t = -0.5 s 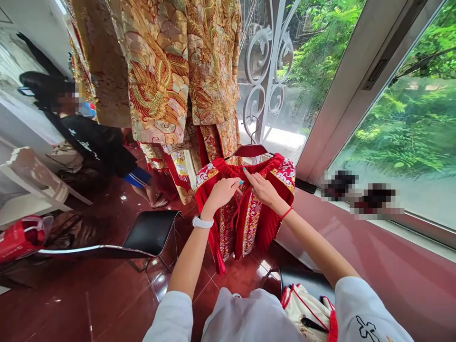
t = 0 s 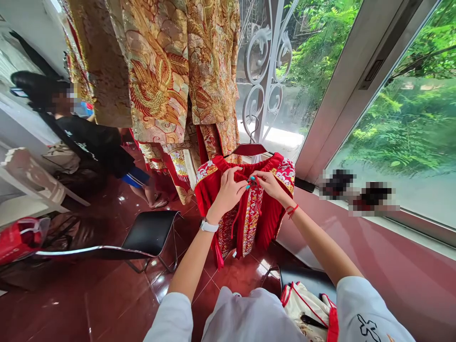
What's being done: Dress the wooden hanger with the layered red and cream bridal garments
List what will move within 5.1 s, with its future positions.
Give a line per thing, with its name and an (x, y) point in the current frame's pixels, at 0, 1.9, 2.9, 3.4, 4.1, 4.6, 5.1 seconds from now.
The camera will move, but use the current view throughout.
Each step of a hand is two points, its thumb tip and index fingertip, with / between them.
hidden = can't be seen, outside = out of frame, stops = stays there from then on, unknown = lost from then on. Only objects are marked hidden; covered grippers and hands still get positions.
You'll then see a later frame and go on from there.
red embroidered drawstring skirt: (244, 205) (247, 209) (246, 206) (245, 203) (235, 202) (238, 202) (249, 204)
left hand: (245, 185)/(247, 189) (248, 175)/(246, 181) (174, 200)/(160, 218) (154, 209)/(140, 221) (196, 216)/(190, 211) (245, 177)/(240, 183) (230, 169)/(223, 179)
right hand: (251, 178)/(249, 183) (256, 187)/(249, 185) (268, 186)/(261, 188) (276, 167)/(273, 173) (265, 168)/(261, 173) (266, 173)/(264, 178) (277, 170)/(269, 171)

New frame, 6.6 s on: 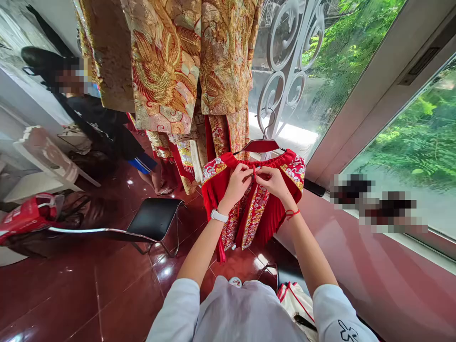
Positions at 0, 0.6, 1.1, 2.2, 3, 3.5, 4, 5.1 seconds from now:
left hand: (252, 176)/(259, 171) (241, 172)/(243, 173) (245, 166)/(243, 171) (245, 176)/(243, 179) (214, 156)/(215, 152) (223, 161)/(218, 162) (212, 164)/(213, 166) (221, 165)/(222, 151)
right hand: (255, 176)/(252, 178) (269, 167)/(264, 168) (271, 164)/(272, 170) (287, 171)/(287, 175) (291, 176)/(304, 157) (302, 167)/(297, 156) (303, 166)/(292, 159) (292, 161)/(296, 153)

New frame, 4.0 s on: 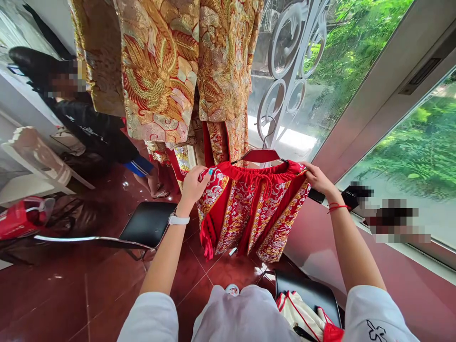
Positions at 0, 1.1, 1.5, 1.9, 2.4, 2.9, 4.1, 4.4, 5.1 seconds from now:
left hand: (210, 172)/(211, 173) (220, 173)/(220, 159) (244, 156)/(248, 147) (244, 156)/(246, 147) (246, 156)/(248, 147) (246, 156)/(248, 148) (247, 158)/(249, 150) (247, 161)/(249, 149) (244, 163)/(249, 148)
right hand: (304, 173)/(292, 167) (293, 169)/(297, 160) (294, 165)/(294, 167) (292, 174)/(292, 158) (311, 170)/(301, 158) (268, 197)/(279, 185) (227, 207)/(228, 212) (225, 206)/(223, 199) (268, 205)/(280, 200)

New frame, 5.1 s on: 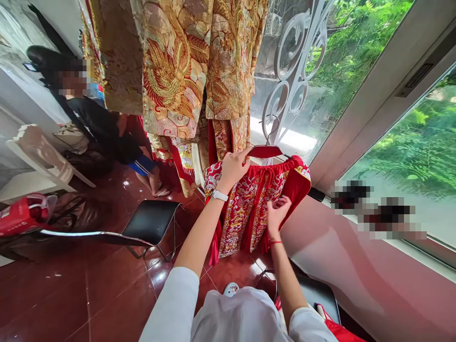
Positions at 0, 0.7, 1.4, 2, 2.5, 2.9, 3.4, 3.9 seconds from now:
left hand: (246, 160)/(252, 146) (246, 159)/(252, 147) (244, 159)/(252, 147) (242, 159)/(251, 145) (242, 160)/(250, 146) (242, 160)/(249, 148) (225, 158)/(225, 162) (219, 159)/(214, 160)
right hand: (269, 201)/(281, 196) (279, 212)/(281, 210) (270, 201)/(269, 200) (285, 193)/(284, 191) (300, 178)/(311, 169) (306, 163)/(298, 159) (295, 171)/(294, 158) (297, 166)/(292, 164)

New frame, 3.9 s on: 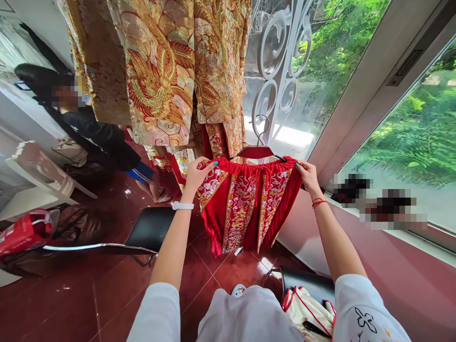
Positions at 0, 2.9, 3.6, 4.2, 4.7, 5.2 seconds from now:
red embroidered drawstring skirt: (249, 199) (245, 185) stops
red embroidered bridal jacket: hidden hidden (315, 273) (252, 236) (250, 241) (239, 242)
left hand: (215, 162)/(211, 164) (234, 266)/(237, 262) (261, 229)/(260, 213) (254, 226)/(261, 219) (220, 254)/(218, 259) (193, 246)/(193, 246)

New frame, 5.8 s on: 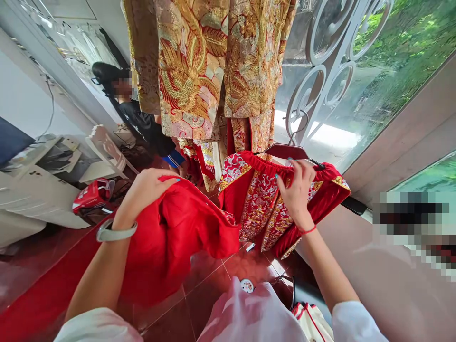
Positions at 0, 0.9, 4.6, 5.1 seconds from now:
red embroidered drawstring skirt: (278, 202) (275, 208) (299, 248) (300, 236)
red embroidered bridal jacket: (171, 242) (200, 184) (220, 214) (229, 210)
left hand: (175, 178)/(177, 180) (202, 138)/(206, 135) (223, 169)/(224, 162) (229, 176)/(232, 167)
right hand: (279, 176)/(287, 162) (317, 170)/(325, 181) unknown

